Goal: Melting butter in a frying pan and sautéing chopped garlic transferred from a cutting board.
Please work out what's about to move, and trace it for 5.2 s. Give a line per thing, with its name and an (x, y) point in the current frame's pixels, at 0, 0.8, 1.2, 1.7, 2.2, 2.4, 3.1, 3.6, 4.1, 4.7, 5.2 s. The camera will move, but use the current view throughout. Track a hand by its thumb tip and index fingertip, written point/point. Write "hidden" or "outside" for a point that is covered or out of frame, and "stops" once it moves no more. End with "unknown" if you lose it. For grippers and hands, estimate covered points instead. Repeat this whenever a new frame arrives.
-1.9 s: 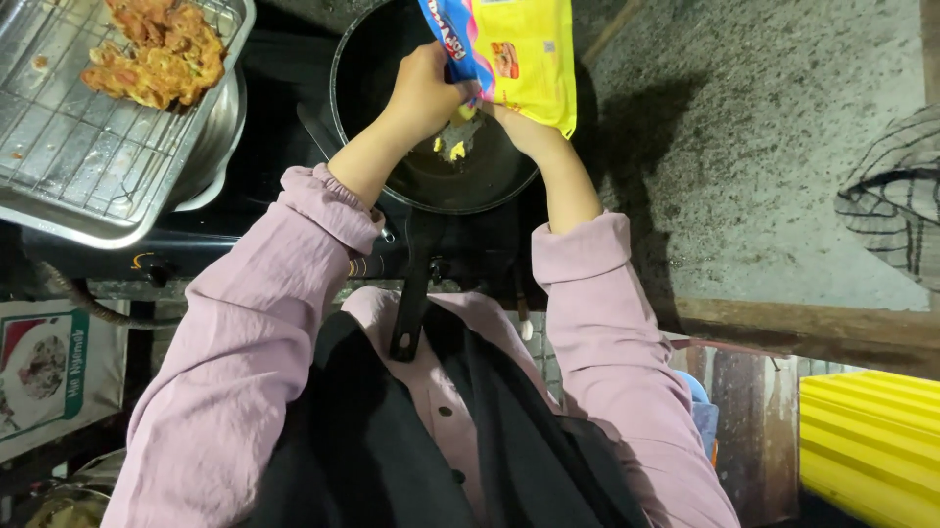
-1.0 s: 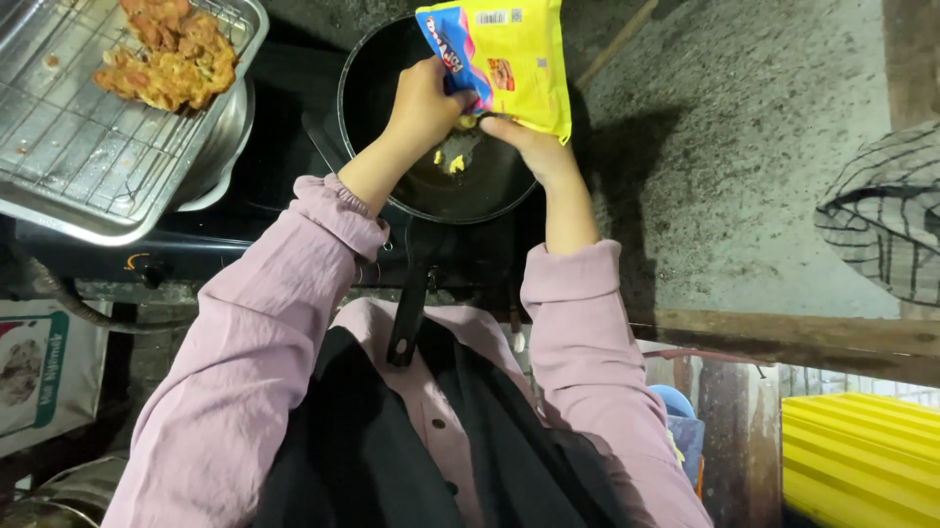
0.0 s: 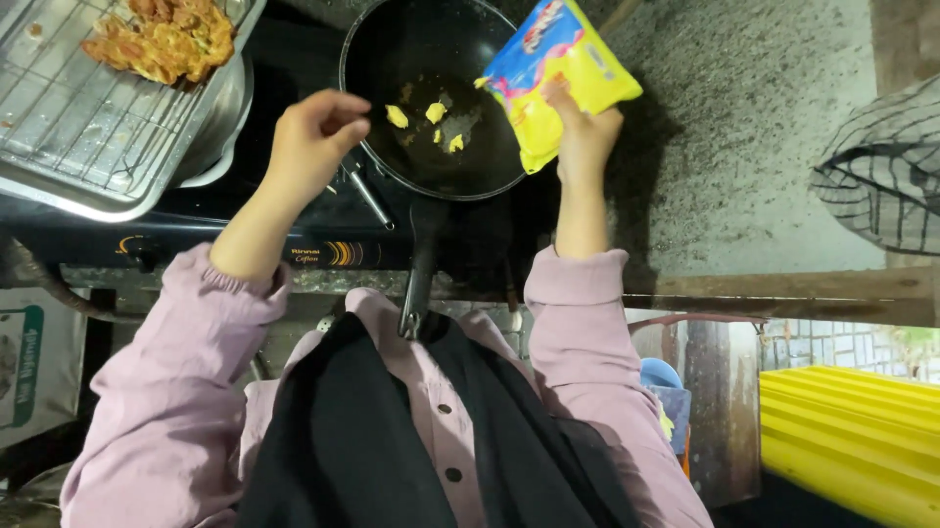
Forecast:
yellow and blue margarine packet: (555, 79) (535, 317) (651, 448) (715, 391) (718, 434) (633, 405) (524, 297) (526, 241) (529, 261) (529, 275) (529, 275)
left hand: (366, 126)/(370, 111) (336, 235)/(344, 225) (341, 259)/(347, 255) (316, 269)/(315, 257) (567, 438)/(581, 370) (557, 394)/(549, 351) (374, 299)/(398, 304) (371, 303)/(384, 302) (375, 306)/(390, 305) (379, 303)/(393, 304) (382, 291)/(389, 286)
right hand: (545, 89)/(569, 71) (535, 307)/(520, 315) (640, 439)/(613, 426) (698, 403)/(681, 385) (666, 427)/(667, 399) (547, 408)/(575, 381) (499, 310)/(512, 310) (512, 248)/(523, 250) (518, 273)/(527, 278) (518, 306)/(533, 322) (407, 252)/(433, 250)

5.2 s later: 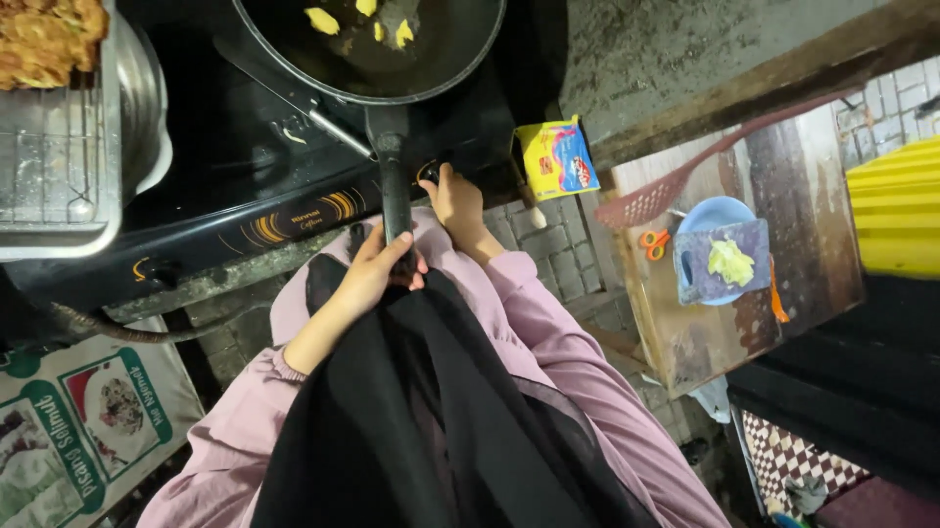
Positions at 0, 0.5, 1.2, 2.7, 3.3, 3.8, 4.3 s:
left hand: (408, 233)/(413, 225) (411, 235)/(418, 231) (409, 223)/(415, 227) (417, 278)/(416, 238) (431, 295)/(442, 261) (512, 319)/(517, 294) (540, 337)/(540, 313)
right hand: (420, 183)/(446, 171) (429, 180)/(437, 183) (431, 173)/(432, 184) (456, 217)/(467, 185) (627, 313)/(644, 305) (673, 294)/(665, 302) (670, 290)/(666, 292)

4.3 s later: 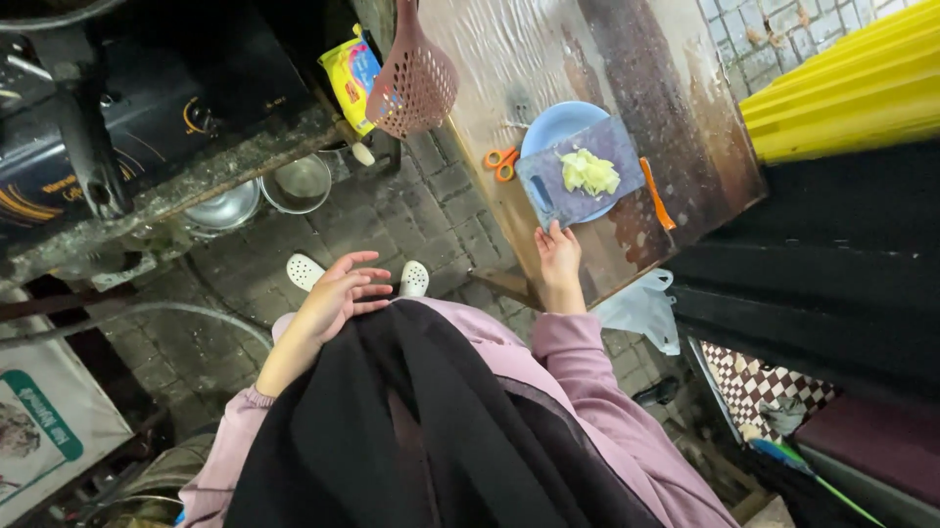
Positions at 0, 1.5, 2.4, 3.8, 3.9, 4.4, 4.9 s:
purple cutting board: (582, 172) (247, 153) outside outside outside outside outside
chopped garlic: (589, 172) (320, 127) outside outside stops
left hand: (368, 280)/(375, 257) (324, 245)/(298, 196) (95, 228)/(93, 195) (105, 225)/(106, 198) (121, 239)/(118, 214) (253, 327)/(207, 291) outside/(232, 522)
right hand: (554, 218)/(554, 221) (407, 218)/(401, 185) outside outside outside (149, 189)/(137, 187) (282, 481)/(247, 469)

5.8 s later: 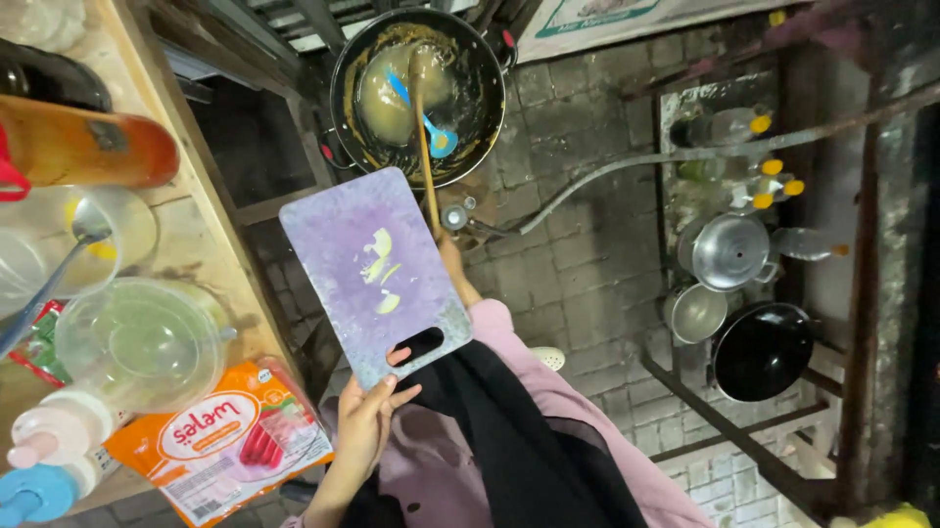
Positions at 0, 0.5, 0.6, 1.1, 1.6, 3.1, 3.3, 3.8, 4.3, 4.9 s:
purple cutting board: (376, 276) (402, 277) (406, 278) (394, 282) (395, 295) (422, 285) stops
long wooden spatula: (426, 161) (448, 162) (444, 167) (465, 170) (452, 171) (535, 203) (574, 220) (524, 160) (570, 194) (519, 176)
left hand: (389, 376)/(389, 345) (420, 379)/(417, 349) (421, 379)/(420, 350) (415, 386)/(410, 352) (417, 394)/(411, 361) (437, 385)/(429, 351) (439, 382)/(433, 349) (436, 388)/(429, 354) (432, 381)/(426, 352) (432, 380)/(424, 348)
right hand: (420, 238)/(431, 228) (480, 232)/(474, 201) (491, 239)/(483, 212) (501, 217)/(487, 238) (487, 220)/(478, 218) (565, 251)/(563, 269) (603, 277)/(605, 296) (563, 236)/(578, 218) (603, 268)/(613, 250) (560, 237)/(563, 264)

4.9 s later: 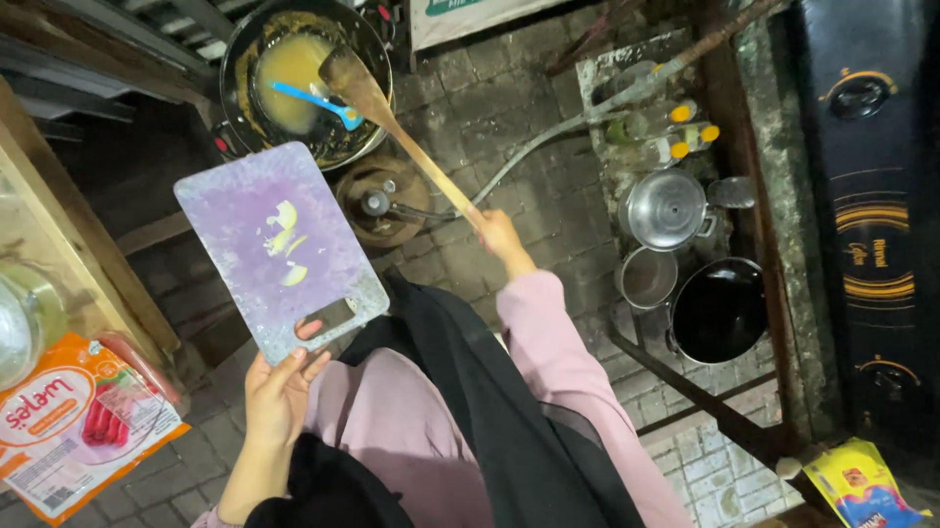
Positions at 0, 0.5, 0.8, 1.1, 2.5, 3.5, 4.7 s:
purple cutting board: (280, 251) (295, 251) (366, 207) (718, 195) outside outside outside
long wooden spatula: (411, 147) (486, 187) (585, 206) (849, 332) outside outside outside
left hand: (301, 351)/(298, 321) (311, 344)/(312, 316) (361, 317)/(361, 287) (609, 319)/(607, 296) outside outside outside
right hand: (467, 207)/(476, 234) (520, 241)/(523, 271) (604, 308)/(598, 332) (772, 484)/(744, 478) outside outside outside

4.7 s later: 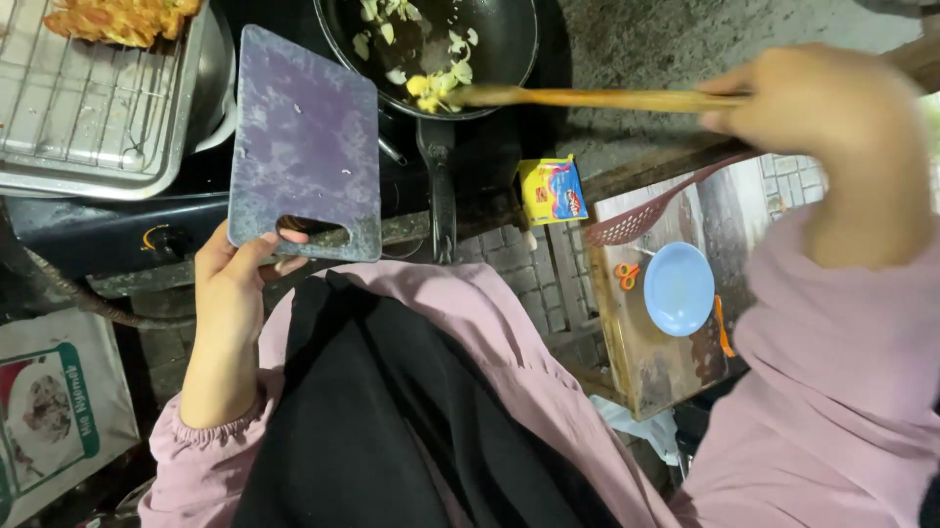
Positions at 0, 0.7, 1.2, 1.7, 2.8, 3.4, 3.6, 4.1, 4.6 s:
purple cutting board: (307, 147) (306, 159) (309, 160) (307, 166) (323, 185) (325, 187) (323, 185) (331, 188) (338, 191)
long wooden spatula: (595, 98) (513, 75) (490, 62) (525, 108) (570, 66) (506, 26) (512, 33) (521, 49) (525, 78)
left hand: (272, 235)/(283, 231) (261, 246)/(267, 239) (276, 246)/(278, 229) (273, 255)/(282, 247) (310, 281)/(316, 272) (314, 282)/(313, 269) (315, 281)/(314, 270) (319, 282)/(321, 269) (323, 282)/(324, 271)
right hand: (710, 116)/(695, 98) (568, 137)/(572, 108) (577, 131)/(569, 118) (628, 151)/(619, 124) (683, 81)/(662, 56) (620, 74)/(605, 49) (608, 81)/(598, 55) (616, 94)/(604, 75) (626, 123)/(617, 102)

